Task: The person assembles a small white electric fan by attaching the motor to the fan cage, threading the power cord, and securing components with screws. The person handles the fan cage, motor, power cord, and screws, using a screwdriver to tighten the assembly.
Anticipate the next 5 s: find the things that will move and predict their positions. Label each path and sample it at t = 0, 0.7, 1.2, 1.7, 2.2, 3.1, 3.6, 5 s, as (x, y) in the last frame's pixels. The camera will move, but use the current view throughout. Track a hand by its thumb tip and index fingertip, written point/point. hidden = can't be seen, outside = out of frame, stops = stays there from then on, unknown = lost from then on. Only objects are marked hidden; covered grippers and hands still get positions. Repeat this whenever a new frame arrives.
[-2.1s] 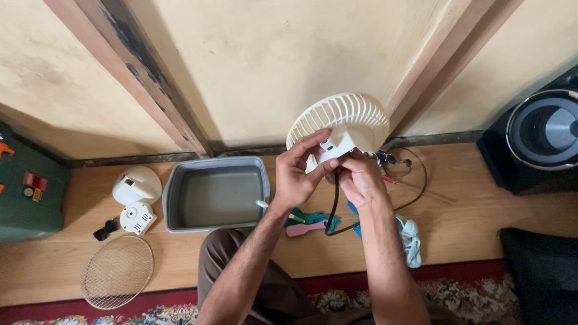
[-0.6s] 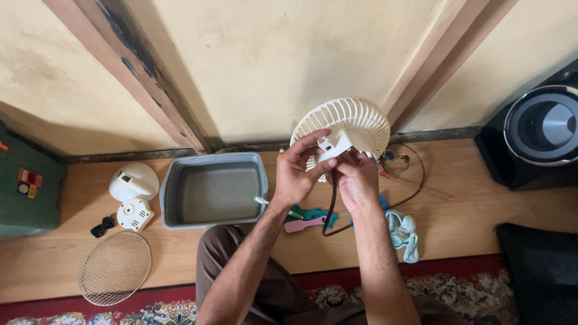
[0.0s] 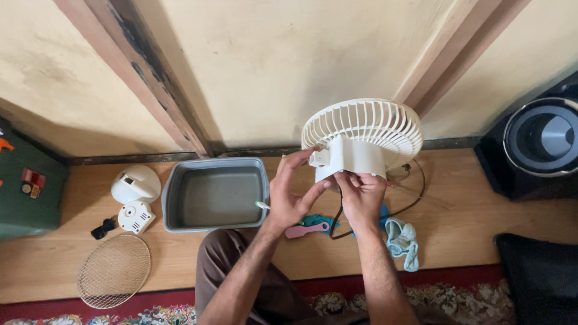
white fan cage with motor housing: (360, 142) (318, 158) (314, 160) (313, 178) (300, 177) (294, 202) (292, 205) (285, 205)
dark power cord with plug: (345, 235) (344, 242) (344, 242) (343, 243) (345, 244) (340, 248) (335, 249) (329, 254)
left hand: (328, 184)/(311, 149) (326, 198)/(314, 178) (324, 193)/(306, 150) (296, 182)/(299, 163) (308, 192)/(308, 184) (297, 199)/(299, 193) (293, 194)/(289, 190) (304, 175)/(309, 181)
right hand: (337, 169)/(338, 168) (341, 173)/(339, 161) (328, 175)/(324, 169) (331, 184)/(326, 172) (312, 192)/(310, 186) (330, 188)/(325, 184) (322, 190)/(319, 187) (325, 192)/(324, 188)

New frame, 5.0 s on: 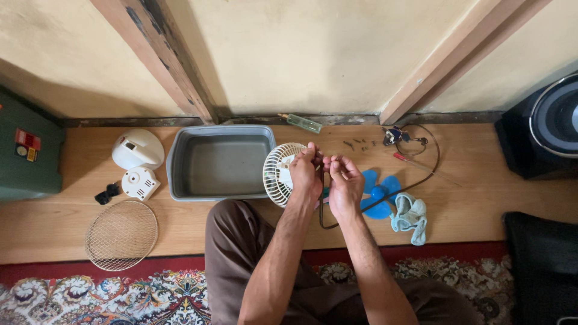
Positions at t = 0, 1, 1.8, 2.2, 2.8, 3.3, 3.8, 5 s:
white fan cage with motor housing: (287, 174) (287, 174) (295, 175) (326, 140) (358, 120) (360, 123) (353, 130) (355, 132)
dark power cord with plug: (334, 226) (348, 221) (340, 225) (348, 220) (382, 202) (354, 215) (352, 217) (353, 219)
left hand: (310, 144)/(315, 150) (313, 148)/(315, 147) (286, 171)/(286, 163) (291, 163)/(293, 152) (309, 153)/(309, 140) (320, 148)/(316, 135) (321, 149)/(314, 140) (322, 146)/(320, 139)
right hand: (333, 162)/(332, 158) (333, 163)/(332, 158) (318, 171)/(317, 170) (332, 159)/(332, 153) (338, 160)/(339, 138) (350, 139)/(349, 134) (346, 143)/(342, 140) (337, 148)/(334, 141)

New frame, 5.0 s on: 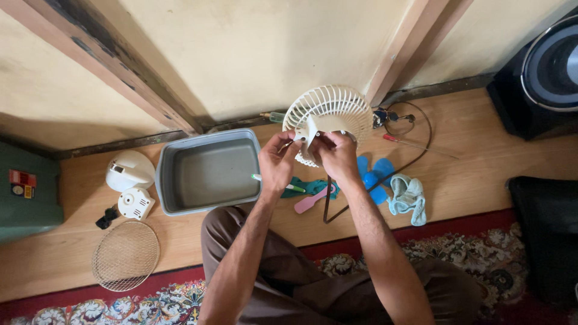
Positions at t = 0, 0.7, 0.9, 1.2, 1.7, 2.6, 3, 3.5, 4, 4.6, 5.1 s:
white fan cage with motor housing: (328, 124) (321, 129) (324, 128) (327, 133) (323, 128) (323, 129) (314, 132) (322, 134) (318, 139) (318, 135) (296, 102)
dark power cord with plug: (342, 211) (341, 212) (338, 214) (336, 214) (338, 213) (339, 212) (335, 215) (328, 211) (328, 208) (333, 206) (314, 186)
left hand: (298, 143)/(296, 136) (303, 147)/(297, 140) (299, 143)/(294, 138) (295, 147)/(294, 140) (292, 149)/(292, 143) (291, 147)/(290, 143) (286, 145)/(286, 140) (276, 139)/(276, 136) (275, 138)/(277, 135) (279, 145)/(280, 143) (304, 157)/(268, 130)
right hand: (315, 142)/(312, 135) (313, 144)/(309, 136) (313, 144)/(309, 139) (311, 142)/(307, 139) (310, 143)/(306, 143) (303, 147)/(304, 140) (297, 145)/(295, 139) (293, 144)/(288, 142) (298, 141)/(292, 139) (304, 133)/(299, 136) (301, 116)/(293, 119)

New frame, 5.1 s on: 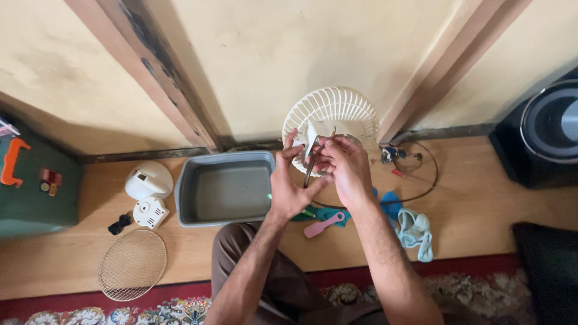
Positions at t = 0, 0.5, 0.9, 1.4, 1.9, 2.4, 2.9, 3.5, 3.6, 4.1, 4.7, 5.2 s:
white fan cage with motor housing: (330, 129) (331, 131) (327, 133) (326, 133) (329, 143) (341, 146) (336, 135) (342, 143) (343, 139) (354, 138) (351, 144) (348, 144)
dark power cord with plug: (334, 207) (328, 197) (334, 210) (329, 198) (336, 217) (328, 215) (341, 220) (344, 218) (345, 217) (337, 220) stops
left hand: (328, 179)/(298, 150) (291, 158)/(288, 149) (284, 162)/(286, 151) (295, 170)/(296, 155) (308, 164)/(312, 140) (304, 145)/(301, 141) (302, 159)/(305, 154) (301, 149)/(299, 144) (299, 147)/(294, 142) (303, 147)/(297, 144) (308, 147)/(303, 142) (309, 148)/(305, 143)
right hand: (328, 142)/(321, 143) (322, 137)/(314, 138) (312, 143)/(310, 143) (317, 152)/(316, 153) (325, 154)/(322, 147) (322, 152)/(323, 146) (324, 149)/(323, 146) (326, 154)/(322, 147) (327, 158)/(325, 151) (327, 145)/(327, 142) (333, 148)/(329, 142) (330, 144)/(327, 141)

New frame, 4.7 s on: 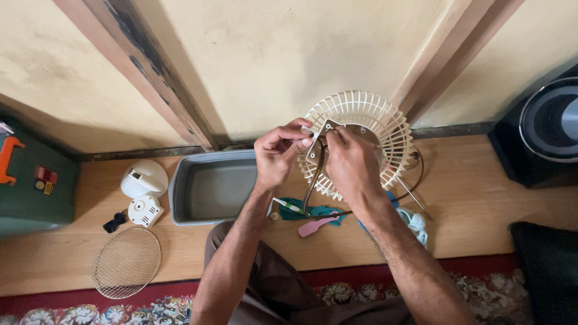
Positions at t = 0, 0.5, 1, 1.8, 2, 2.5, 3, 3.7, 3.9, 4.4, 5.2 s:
white fan cage with motor housing: (354, 140) (351, 139) (351, 138) (354, 141) (354, 144) (359, 144) (349, 154) (360, 141) (363, 141) (364, 140) (350, 142)
dark power cord with plug: (338, 214) (342, 216) (343, 216) (347, 217) (348, 216) (348, 217) (348, 217) (348, 219) (348, 221) (347, 219) (346, 215)
left hand: (309, 143)/(305, 138) (311, 144)/(307, 138) (311, 147)/(309, 142) (319, 145)/(318, 143) (321, 146)/(320, 143) (325, 146)/(325, 141) (325, 148)/(320, 137) (324, 150)/(324, 140) (325, 149)/(324, 138) (322, 148)/(320, 144) (321, 155)/(319, 150)
right hand: (335, 144)/(331, 137) (333, 140)/(329, 136) (334, 143)/(331, 143) (336, 141)/(333, 138) (337, 145)/(332, 138) (339, 143)/(337, 137) (331, 147)/(330, 141) (342, 145)/(342, 140) (341, 145)/(342, 140) (343, 145)/(341, 138) (344, 155)/(340, 148)

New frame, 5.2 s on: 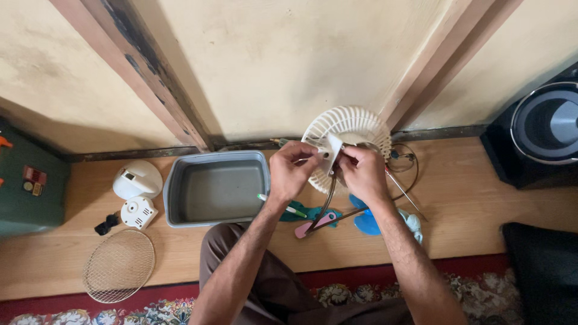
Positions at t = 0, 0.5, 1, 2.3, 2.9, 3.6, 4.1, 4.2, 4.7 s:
white fan cage with motor housing: (346, 144) (346, 145) (359, 139) (363, 138) (356, 134) (324, 107) (310, 117) (304, 122) (302, 141)
dark power cord with plug: (343, 217) (341, 217) (340, 216) (344, 215) (341, 214) (328, 229) (324, 240) (321, 244) (313, 253)
left hand: (318, 156)/(316, 152) (317, 156)/(314, 148) (320, 153)/(319, 147) (320, 148)/(322, 143) (313, 142)/(314, 136) (279, 131)/(279, 126) (257, 141)/(257, 134) (255, 145)/(255, 136) (257, 168)/(253, 158)
right hand: (340, 157)/(336, 150) (332, 155)/(331, 149) (336, 150)/(336, 142) (341, 147)/(340, 141) (335, 139)/(330, 134) (301, 123)/(297, 116) (279, 135)/(276, 129) (275, 139)/(275, 131) (272, 156)/(269, 148)

